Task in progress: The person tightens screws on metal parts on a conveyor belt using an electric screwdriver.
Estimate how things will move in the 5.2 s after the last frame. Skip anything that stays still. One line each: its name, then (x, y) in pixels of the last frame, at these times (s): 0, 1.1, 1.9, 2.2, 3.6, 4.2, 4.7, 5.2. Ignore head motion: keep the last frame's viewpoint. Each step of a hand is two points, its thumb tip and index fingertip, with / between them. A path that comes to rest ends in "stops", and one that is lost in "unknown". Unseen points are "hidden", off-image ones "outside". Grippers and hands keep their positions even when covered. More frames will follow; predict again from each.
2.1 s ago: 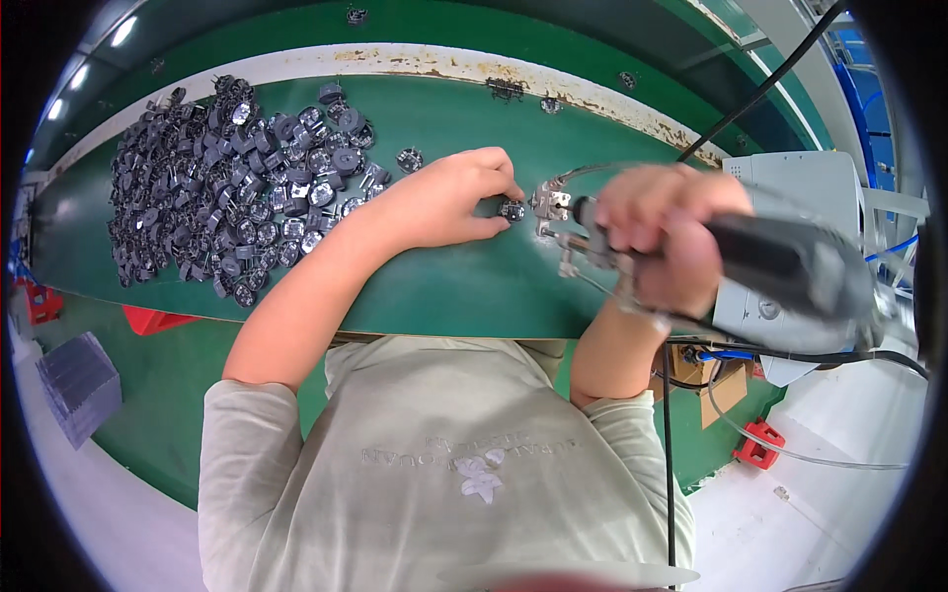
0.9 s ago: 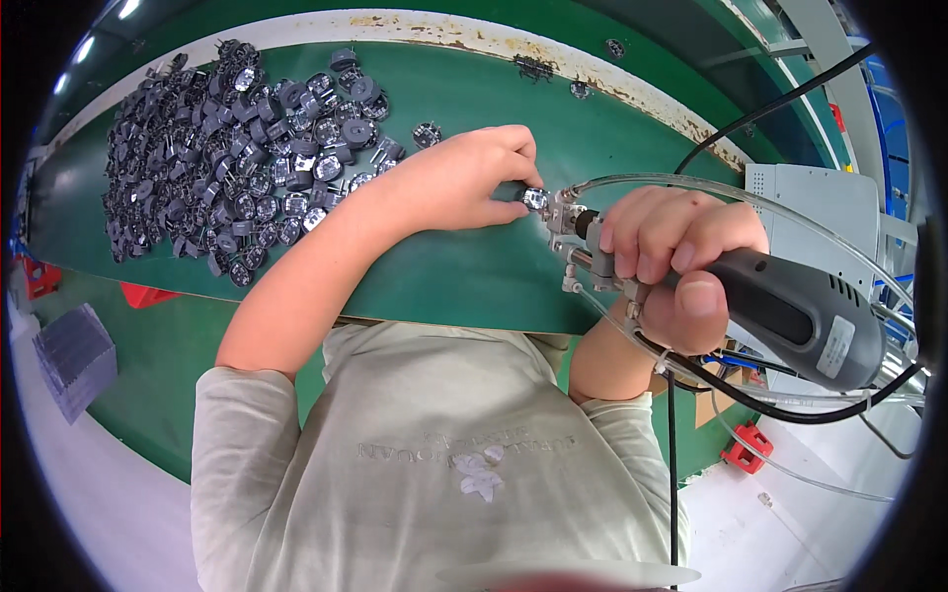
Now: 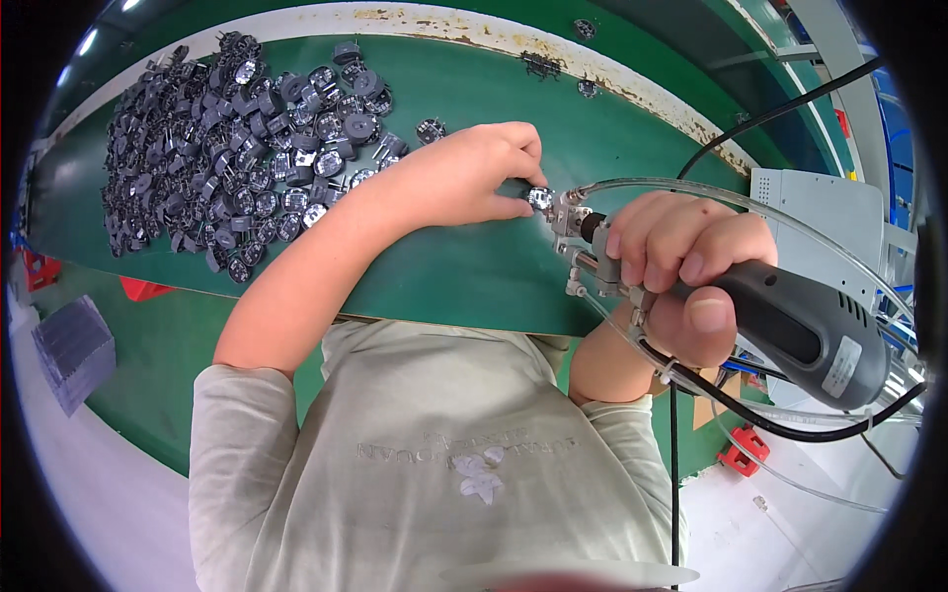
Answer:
gray electric screwdriver: (748, 303) (803, 340) (805, 341) (780, 312) (790, 335) (754, 311) stops
round gray and metal part: (541, 197) (551, 219) outside stops
round gray and metal part: (584, 28) (584, 28) (589, 146) (574, 226) (567, 234) (566, 218) (554, 215) (550, 211)
left hand: (523, 209)/(538, 183) (519, 203)/(530, 183) (522, 137)/(534, 113) (528, 221)/(539, 188) stops
right hand: (704, 322)/(699, 268) (713, 356)/(733, 298) (766, 330)/(771, 291) (737, 315)/(739, 271) (703, 314)/(734, 280) (715, 321)/(706, 273) (709, 336)/(703, 277) (691, 341)/(708, 283)

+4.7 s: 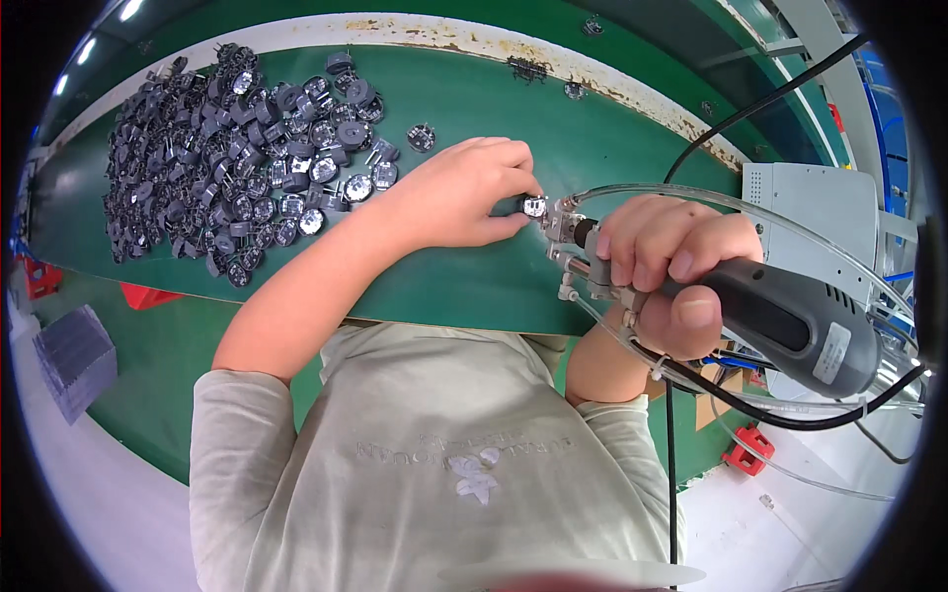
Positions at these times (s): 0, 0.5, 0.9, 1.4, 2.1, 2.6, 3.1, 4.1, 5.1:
gray electric screwdriver: (738, 300) (735, 297) (732, 294) (715, 280) (794, 293) (793, 282) (764, 288) (750, 271) (746, 295)
round gray and metal part: (533, 206) (528, 202) (528, 201) (532, 219) outside stops
round gray and metal part: (591, 25) (591, 25) (591, 25) (591, 25) hidden hidden (518, 201) (511, 204) (511, 204)
round gray and metal part: (707, 110) (707, 110) (707, 110) (707, 110) (707, 110) (726, 62) (561, 194) (553, 204) (548, 203)
left hand: (518, 219)/(533, 193) (519, 220)/(531, 194) (519, 220)/(532, 195) (516, 217)/(523, 199) (534, 20)/outside (618, 81)/(624, 67) (524, 217)/(538, 185) stops
right hand: (695, 320)/(687, 263) (677, 325)/(692, 268) (673, 325)/(688, 266) (598, 273)/(634, 247) (744, 341)/(749, 251) (763, 301)/(739, 231) (727, 296)/(723, 256) (665, 246)/(681, 226) (723, 325)/(696, 263)

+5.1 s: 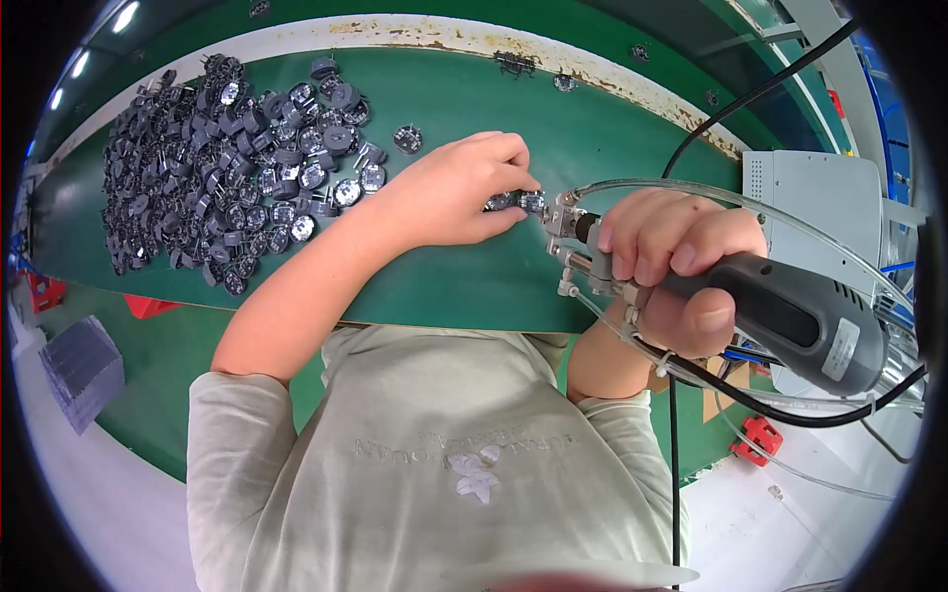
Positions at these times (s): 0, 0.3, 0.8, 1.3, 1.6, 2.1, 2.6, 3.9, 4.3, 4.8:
gray electric screwdriver: (744, 293) (736, 296) (731, 285) (753, 318) (759, 333) (759, 311) (743, 292) (725, 290) (710, 277) (803, 309)
round gray and metal part: (530, 201) (529, 200) (527, 198) (535, 193) (538, 199) (535, 196) (532, 194) (527, 193) (519, 195) outside
left hand: (512, 214)/(532, 187) (513, 214)/(532, 189) (514, 214)/(532, 189) (522, 216)/(532, 203) (522, 215)/(521, 205) (519, 212)/(517, 203) (512, 214)/(536, 183) (514, 212)/(530, 189) (510, 211)/(522, 192) (409, 17)/outside
right hand: (719, 326)/(690, 260) (689, 340)/(673, 263) (693, 333)/(674, 259) (735, 396)/(720, 290) (726, 409)/(725, 296) (725, 387)/(718, 280) (721, 343)/(693, 260) (698, 336)/(676, 259) (581, 258)/(620, 237) (766, 342)/(760, 256)

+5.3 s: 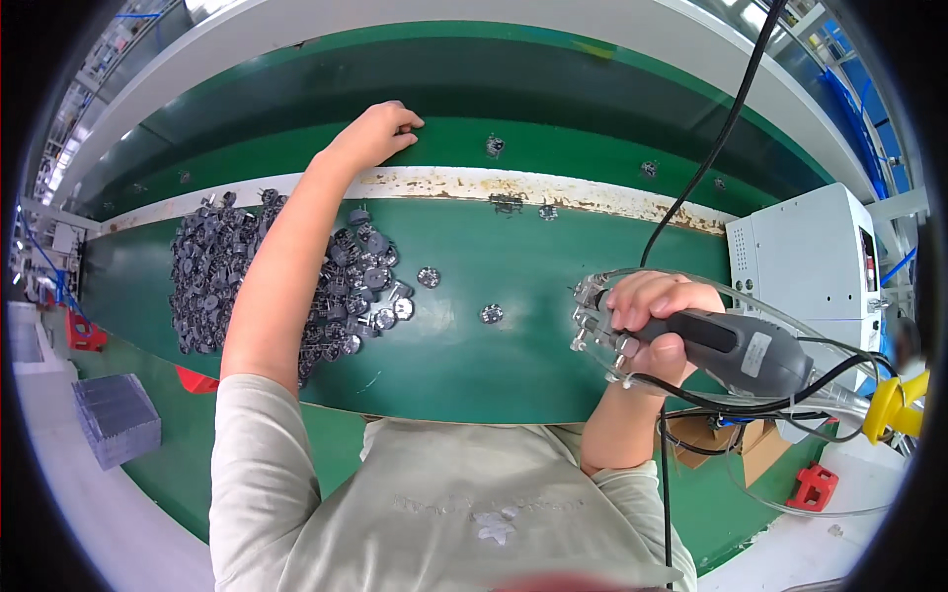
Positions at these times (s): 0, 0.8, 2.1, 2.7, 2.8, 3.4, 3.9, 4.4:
gray electric screwdriver: (704, 336) (688, 331) (698, 363) (674, 365) (673, 364) (663, 343) (666, 374) (647, 371)
round gray and metal part: (403, 129) (300, 176) stops
round gray and metal part: (495, 145) (520, 136) hidden hidden hidden hidden hidden hidden
round gray and metal part: (647, 169) (647, 169) (506, 315) (515, 324) (515, 325) (513, 328) (512, 322) (507, 320)
left hand: (408, 141)/(415, 123) (511, 158)/(526, 117) (515, 325)/(519, 298) (517, 331)/(524, 309) unknown
right hand: (646, 356)/(661, 304) (608, 344)/(644, 300) (676, 391)/(670, 337) (645, 389)/(639, 348) (642, 388)/(637, 347) (586, 344)/(611, 325) (635, 408)/(634, 355) (620, 407)/(616, 357)

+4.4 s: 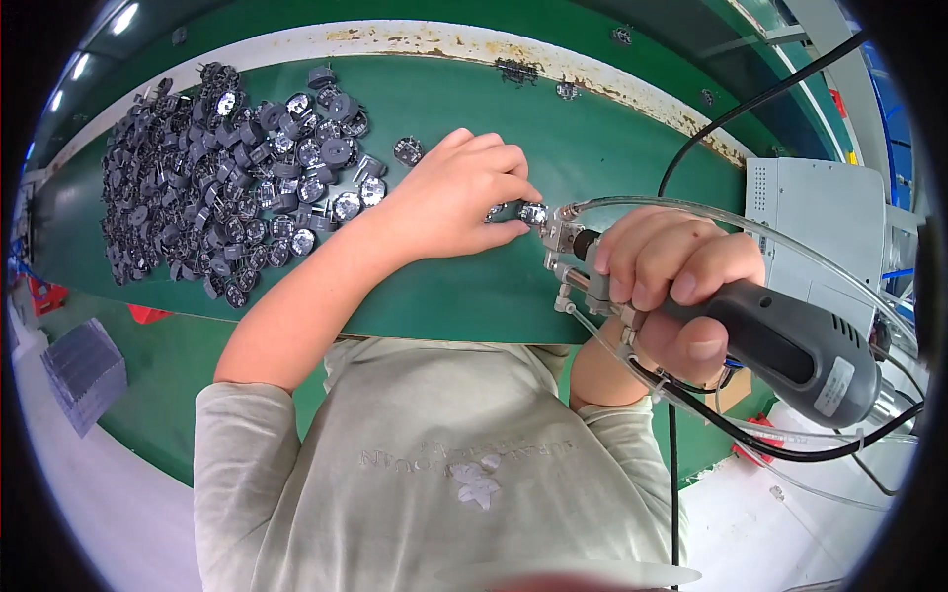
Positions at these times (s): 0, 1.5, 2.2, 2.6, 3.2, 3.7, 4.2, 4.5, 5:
gray electric screwdriver: (736, 320) (764, 291) (773, 312) (755, 299) (784, 331) (754, 314) (733, 307) (702, 311) (804, 322)
round gray and metal part: (532, 213) outside stops
round gray and metal part: (621, 34) outside (560, 220) (545, 221) (541, 227) (536, 214) (526, 213) (530, 215) outside
left hand: (514, 228)/(531, 201) (553, 24)/outside (514, 222)/(529, 186) (518, 223)/(529, 195) (518, 225)/(531, 196) (517, 221)/(531, 196) (515, 221)/(532, 196) (516, 220)/(527, 199) (442, 19)/outside
right hand: (702, 365)/(688, 290) (653, 284)/(705, 228) (701, 305)/(724, 270) (686, 281)/(709, 252) (710, 315)/(734, 286) (690, 322)/(711, 278) (663, 316)/(680, 275) (557, 282)/(614, 264) (752, 340)/(760, 278)

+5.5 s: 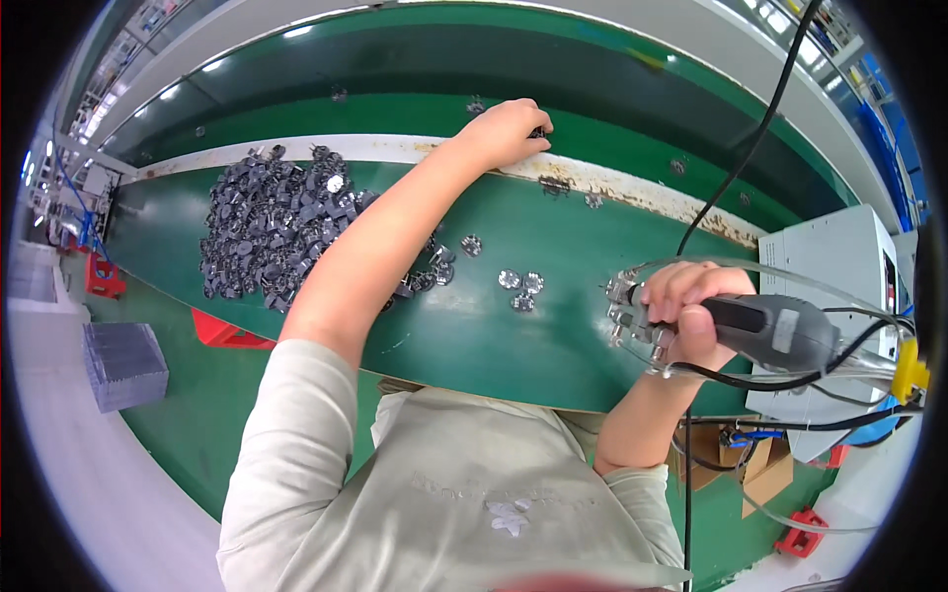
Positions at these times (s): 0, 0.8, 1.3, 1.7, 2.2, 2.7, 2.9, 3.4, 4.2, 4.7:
gray electric screwdriver: (738, 321) (725, 323) (716, 325) (740, 371) (712, 361) (731, 330) (722, 327) (713, 322) (739, 357) (742, 352)
round gray and metal part: (536, 135) (574, 291) (570, 288) (571, 289) (571, 290) (572, 291) (572, 292) (573, 296) (582, 301) (590, 295)
left hand: (546, 152)/(548, 137) (561, 306)/(571, 284) (559, 304)/(571, 280) (566, 312)/(568, 303) (558, 308)/(558, 299) (558, 306)/(571, 279) (555, 305)/(569, 282) (557, 305)/(568, 285) (557, 305)/(571, 283) (581, 308)/(600, 275)

